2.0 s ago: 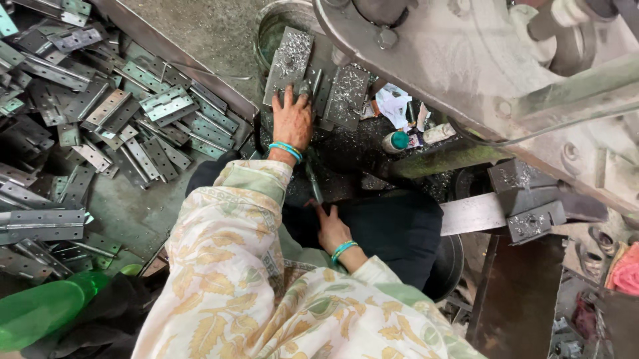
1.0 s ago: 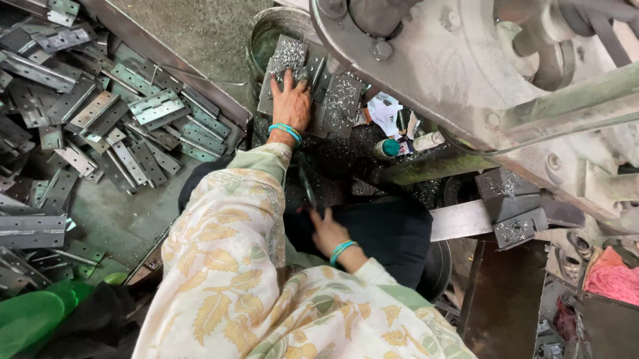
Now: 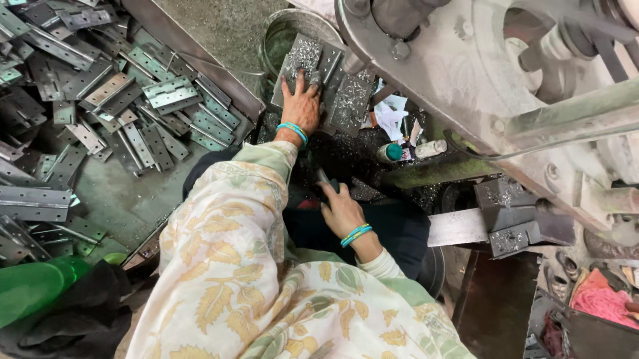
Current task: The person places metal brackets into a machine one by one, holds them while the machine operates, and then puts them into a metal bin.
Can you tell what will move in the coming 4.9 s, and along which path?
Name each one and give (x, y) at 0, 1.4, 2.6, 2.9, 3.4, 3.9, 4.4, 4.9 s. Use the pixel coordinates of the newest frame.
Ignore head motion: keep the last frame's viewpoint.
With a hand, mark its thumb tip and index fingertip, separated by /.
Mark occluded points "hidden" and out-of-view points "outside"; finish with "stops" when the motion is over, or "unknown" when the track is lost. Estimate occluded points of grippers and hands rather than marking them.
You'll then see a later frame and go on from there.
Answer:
metal lever with dark grip: (326, 182) (311, 200) (318, 180) (327, 173) (318, 176) (328, 176) (326, 178) (323, 187)
steel hinge bracket: hidden hidden (155, 147) (160, 131) (288, 105) (312, 98) (318, 98) (322, 89)
left hand: (317, 104)/(319, 88) (322, 107)/(317, 90) (174, 155)/(141, 141) (164, 146)/(141, 124) (277, 118)/(275, 94) (308, 129)/(306, 109) (307, 120)/(309, 108) (308, 118)/(311, 104)
right hand: (323, 208)/(320, 183) (314, 228)/(306, 205) (317, 204)/(314, 184) (318, 198)/(317, 177) (315, 203)/(311, 181) (319, 200)/(319, 178) (321, 203)/(321, 182) (318, 216)/(317, 191)

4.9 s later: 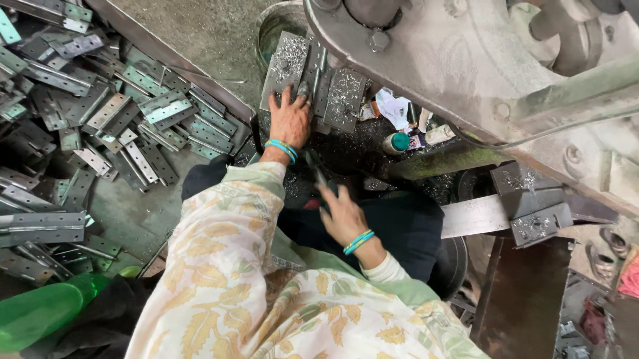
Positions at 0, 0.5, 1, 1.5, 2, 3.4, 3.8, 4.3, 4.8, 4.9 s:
metal lever with dark grip: (323, 184) (319, 191) (319, 200) (314, 197) (317, 192) (326, 189) (326, 189) (326, 189) (323, 195) (322, 195)
steel hinge bracket: (316, 82) (317, 78) (321, 79) (318, 65) (320, 60) (302, 113) (323, 121) (309, 101) (310, 97) (310, 94)
left hand: (306, 114)/(307, 99) (307, 110)/(309, 93) (308, 108)/(307, 91) (306, 97)/(307, 81) (312, 93)/(313, 72) (300, 130)/(302, 112) (304, 116)/(304, 105) (310, 128)/(304, 107) (305, 119)/(304, 110) (305, 119)/(303, 110)
right hand: (322, 214)/(319, 189) (318, 217)/(315, 194) (320, 228)/(312, 202) (318, 226)/(309, 201) (319, 217)/(313, 195) (329, 181)/(339, 150) (339, 132)/(348, 114) (319, 139)/(317, 124) (322, 216)/(328, 183) (323, 217)/(327, 184)

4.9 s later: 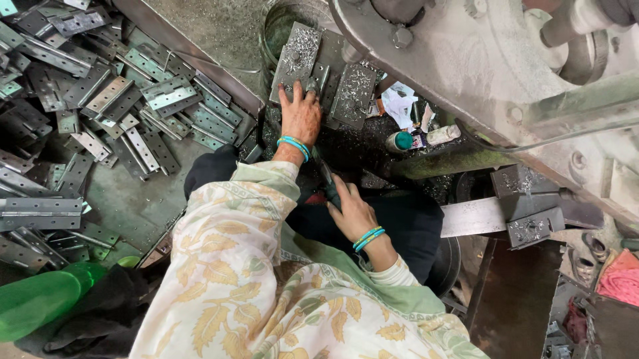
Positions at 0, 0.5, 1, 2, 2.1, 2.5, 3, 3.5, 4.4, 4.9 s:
metal lever with dark grip: (329, 184) (330, 183) (326, 185) (320, 194) (317, 191) (323, 185) (321, 187) (339, 183) (346, 172) (346, 172)
steel hinge bracket: (323, 84) (325, 80) (326, 68) (332, 49) (324, 44) (330, 51) stops
steel hinge bracket: hidden hidden hidden hidden hidden hidden hidden hidden (87, 145) (187, 110)
left hand: (316, 109)/(314, 99) (313, 104)/(315, 89) (312, 94)/(314, 80) (317, 80)/(317, 70) (313, 81)/(313, 73) (216, 124)/(210, 107) (137, 173)/(108, 159) (136, 157)/(98, 154) (77, 153)/(63, 141) (160, 153)/(131, 107)
right hand: (329, 206)/(336, 174) (327, 210)/(329, 183) (325, 211)/(323, 185) (316, 217)/(310, 194) (318, 214)/(314, 190) (326, 194)/(326, 172) (325, 195)/(322, 173) (327, 192)/(331, 165) (283, 229)/(277, 212) (276, 228)/(269, 214)

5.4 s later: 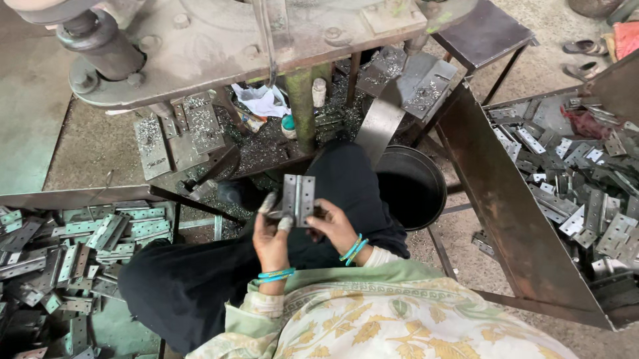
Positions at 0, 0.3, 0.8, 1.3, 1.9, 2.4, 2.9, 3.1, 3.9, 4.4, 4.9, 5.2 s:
steel hinge bracket: (298, 200) (309, 204) (297, 208) (251, 216) (239, 229) (238, 222) (247, 225) (241, 222) (224, 220) (214, 204) (219, 148) (212, 150)
left hand: (289, 220)/(272, 198) (305, 219)/(296, 198) (293, 221)/(279, 201) (253, 236)/(233, 219) (242, 248)/(223, 232) (238, 243)/(219, 226) (246, 243)/(229, 227) (243, 240)/(225, 224) (227, 241)/(203, 228) (219, 215)/(195, 205) (220, 155)/(203, 150) (213, 161)/(195, 152)
right hand: (310, 217)/(305, 212) (325, 218)/(318, 214) (320, 216)/(309, 212) (297, 201)/(289, 196) (257, 199)/(252, 195) (267, 251)/(264, 247) (276, 241)/(273, 232) (285, 241)/(283, 233) (286, 177)/(283, 172) (290, 192)/(287, 186) (297, 192)/(283, 184) (302, 202)/(296, 197)

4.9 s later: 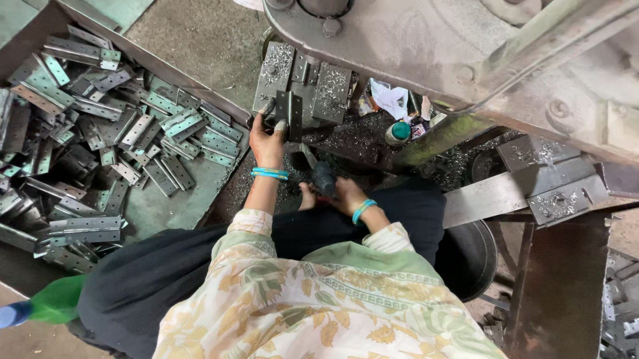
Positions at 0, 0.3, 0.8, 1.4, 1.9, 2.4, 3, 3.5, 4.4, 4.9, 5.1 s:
metal lever with dark grip: (321, 174) (321, 174) (321, 174) (321, 174) (321, 156) (322, 190) (322, 190) (323, 190) (329, 171) (331, 186) (326, 172)
steel hinge bracket: (288, 116) (283, 116) (280, 113) (312, 98) (315, 90) (315, 84) (319, 79) (322, 69) (324, 67) (323, 68) (316, 90)
left hand: (284, 123)/(271, 108) (277, 127)/(264, 107) (273, 126)/(259, 105) (307, 115)/(296, 97) (309, 120)/(308, 107) (311, 116)/(310, 104) (313, 106)/(314, 93) (315, 98)/(316, 86) (318, 94)/(318, 81) (317, 95)/(317, 83) (310, 121)/(310, 104)
right hand: (332, 198)/(324, 183) (327, 206)/(322, 197) (339, 163)/(337, 157) (348, 171)/(346, 162) (323, 179)/(326, 153) (327, 213)/(324, 190) (327, 218)/(322, 197) (323, 214)/(322, 196) (329, 192)/(331, 180) (328, 203)/(329, 191) (324, 186)/(324, 174)

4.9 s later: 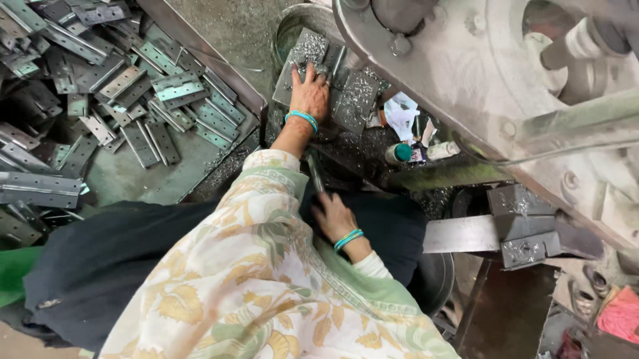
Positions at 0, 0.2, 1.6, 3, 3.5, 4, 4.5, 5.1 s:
metal lever with dark grip: (321, 192) (321, 179) (330, 176) (322, 182) (325, 180) (325, 174) (323, 188) (323, 186)
steel hinge bracket: (336, 65) (326, 88) (310, 96) (324, 91) (330, 82) (329, 78) (332, 77) (334, 68)
left hand: (323, 92)/(325, 79) (311, 118)/(315, 101) (311, 121)/(310, 96) (315, 115)/(314, 102) (317, 108)/(319, 94) (316, 101)/(320, 85) stops
right hand: (314, 209)/(316, 196) (317, 194)/(319, 180) (324, 127)/(319, 110) (316, 206)/(318, 188) (320, 207)/(321, 187) (320, 197)/(322, 177) (316, 210)/(317, 186) (318, 211)/(319, 187)

